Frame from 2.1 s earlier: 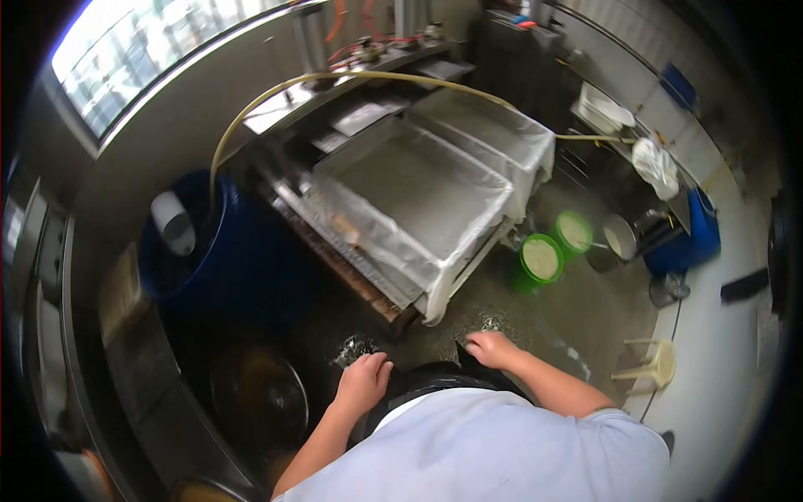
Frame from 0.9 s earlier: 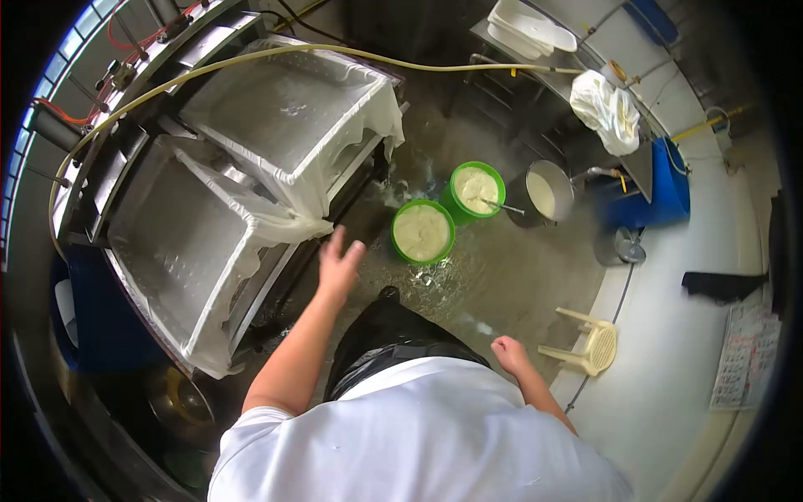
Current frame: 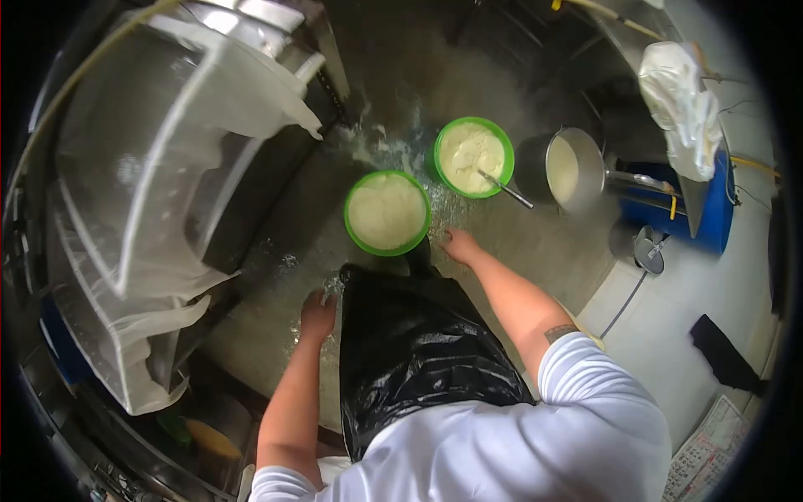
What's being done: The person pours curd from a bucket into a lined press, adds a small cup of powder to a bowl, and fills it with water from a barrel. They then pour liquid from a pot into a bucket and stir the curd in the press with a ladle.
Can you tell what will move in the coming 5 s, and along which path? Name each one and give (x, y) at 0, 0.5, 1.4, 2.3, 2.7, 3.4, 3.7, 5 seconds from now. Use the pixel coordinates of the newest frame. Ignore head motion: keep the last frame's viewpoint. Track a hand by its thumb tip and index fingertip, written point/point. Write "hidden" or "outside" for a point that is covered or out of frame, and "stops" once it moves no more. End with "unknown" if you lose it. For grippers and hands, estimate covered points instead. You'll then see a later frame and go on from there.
green plastic bucket: (388, 213) (390, 213) (264, 381) (127, 468) (131, 460) (119, 479) (114, 471) hidden
left hand: (334, 291)/(321, 286) (354, 200)/(348, 194) (260, 418)/(262, 419) (99, 489)/(106, 494) (93, 472)/(101, 478) (77, 457)/(87, 465) (122, 501)/(125, 499) unknown
right hand: (437, 239)/(443, 227) (406, 234)/(415, 229) (289, 344)/(292, 335) (116, 392)/(155, 410) (130, 393)/(160, 401) (82, 456)/(74, 424) (72, 442)/(69, 410) (102, 474)/(89, 453)

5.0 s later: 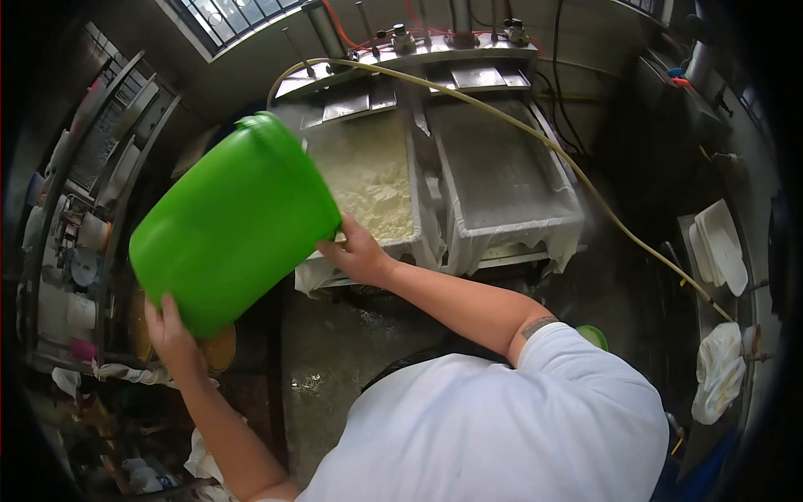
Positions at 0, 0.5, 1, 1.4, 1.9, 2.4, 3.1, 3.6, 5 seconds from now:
green plastic bucket: (235, 226) (329, 368) (510, 387) (641, 376) (666, 326) (656, 305) stops
green plastic bucket: (591, 338) (591, 338) (591, 338) (591, 338) (591, 338) (591, 338) (591, 338) (587, 351) (557, 273)
metal ladle: (585, 382) (585, 382) (585, 382) (585, 382) (585, 382) (582, 374) (628, 349) (625, 344) hidden
left hand: (162, 289)/(162, 273) (315, 391)/(345, 391) (454, 382)/(455, 375) (582, 374)/(587, 351) (559, 393)/(554, 387) (544, 384)/(538, 383) (561, 374)/(556, 372) (570, 343)/(562, 333) (533, 263)/(525, 276)
right hand: (318, 239)/(321, 222) (395, 389)/(390, 378) (514, 423)/(521, 403) (615, 403)/(622, 393) (642, 354)/(640, 353) (586, 379)/(586, 386) (621, 377)/(618, 378) (608, 367)/(603, 371) (534, 267)/(493, 292)

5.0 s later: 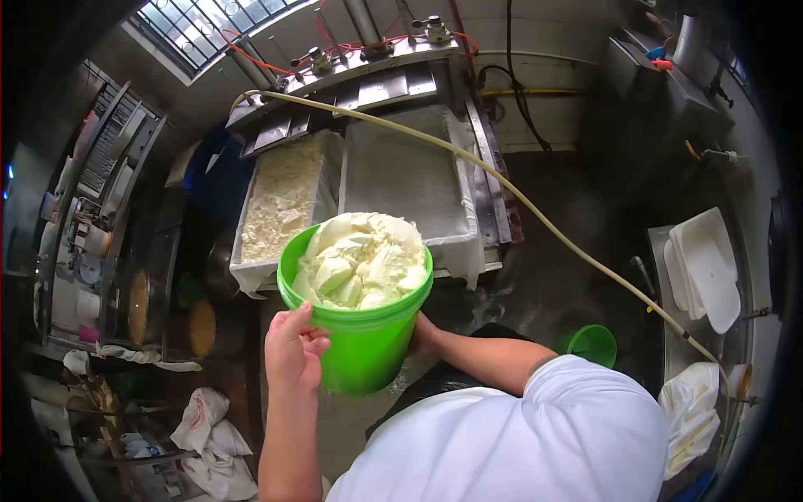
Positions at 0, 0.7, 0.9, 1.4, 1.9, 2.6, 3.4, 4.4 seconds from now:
green plastic bucket: (356, 307) (363, 295) (361, 294) (363, 282) (361, 267) (355, 249) (286, 316) (528, 345)
left hand: (299, 300)/(297, 309) (324, 234)/(317, 250) (325, 223)/(314, 241) (328, 196)/(308, 189) (324, 182)/(303, 178) (305, 313)/(343, 302) (230, 341)/(261, 322) (404, 430)/(405, 430)
right hand: (405, 289)/(373, 309) (412, 285)/(381, 321) (410, 288)/(381, 323) (412, 292)/(406, 323) (364, 190)/(373, 166) (363, 158)/(369, 146) (337, 274)/(330, 241) (473, 365)/(477, 362)

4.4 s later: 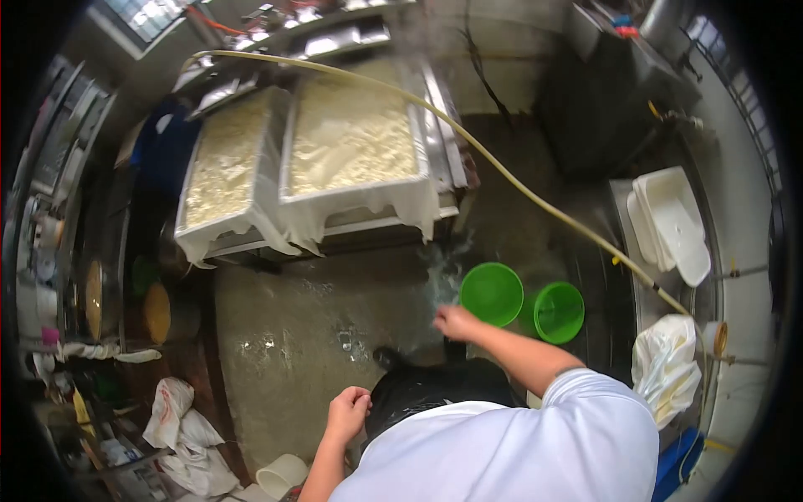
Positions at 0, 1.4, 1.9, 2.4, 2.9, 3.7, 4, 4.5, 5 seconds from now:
small metal cup: hidden hidden hidden (27, 267) (29, 265) (62, 261) (111, 269) (137, 294) (246, 406)
left hand: (368, 394)/(369, 394) (161, 349)/(167, 353) (122, 327)/(125, 329) (44, 310)/(48, 315) (47, 310)/(50, 313) (48, 310)/(50, 313) (81, 269)/(84, 269) (126, 286)/(138, 290) (227, 346)/(233, 344)
right hand: (435, 319)/(439, 316) (155, 304)/(160, 301) (94, 272)/(95, 268) (24, 268)/(20, 250) (30, 274)/(26, 260) (64, 268)/(59, 253) (109, 276)/(113, 255) (136, 306)/(138, 279) (235, 403)/(261, 408)

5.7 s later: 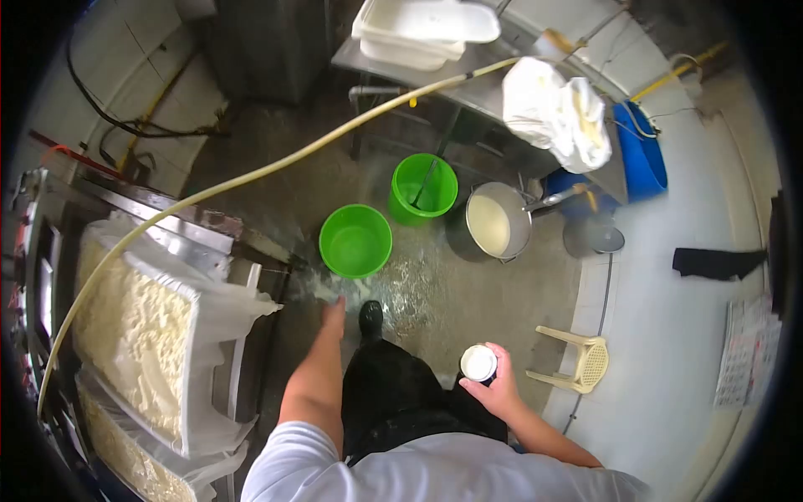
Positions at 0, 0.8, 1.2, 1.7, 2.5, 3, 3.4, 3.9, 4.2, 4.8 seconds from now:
green plastic bucket: (355, 241) (366, 244) (429, 326) (395, 478) outside outside outside hidden hidden outside
small metal cup: (478, 364) (493, 300) (511, 306) (366, 475) outside hidden hidden hidden hidden hidden
left hand: (341, 292)/(325, 296) (361, 268)/(360, 269) (409, 381)/(400, 379) outside outside outside outside unknown
right hand: (462, 380)/(487, 343) (482, 315)/(500, 283) (511, 321)/(519, 278) (397, 471)/(368, 469) outside unknown

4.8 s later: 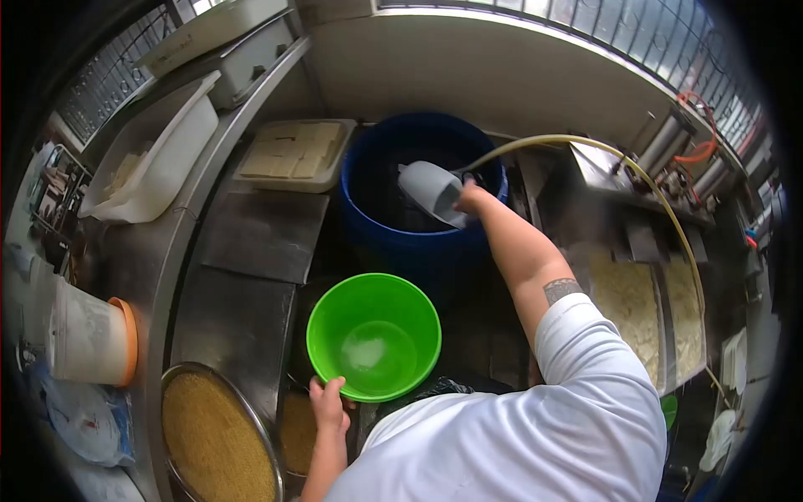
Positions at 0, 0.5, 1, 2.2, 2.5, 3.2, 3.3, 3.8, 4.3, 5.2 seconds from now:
green plastic bucket: (374, 338) (346, 314) (347, 307) (350, 329) (348, 354) (412, 394) (418, 400) (492, 439) (614, 450) (644, 465)
white plastic jug scoop: (433, 192) (430, 186) (434, 202) (449, 246) (448, 163) (489, 218) (494, 224) hidden hidden hidden
left hand: (339, 374)/(333, 369) (318, 349)/(314, 347) (325, 348)/(320, 346) (329, 376)/(325, 370) (322, 392)/(315, 384) (376, 404)/(377, 397) (380, 400)/(383, 393) (479, 435)/(472, 434) (613, 441)/(610, 442) (646, 466)/(642, 467)
right hand: (450, 200)/(460, 187) (433, 139)/(446, 149) (430, 183)/(435, 174) (425, 210)/(406, 175) (476, 115)/(498, 98) (522, 460)/(525, 453) (528, 493)/(532, 489) outside outside outside

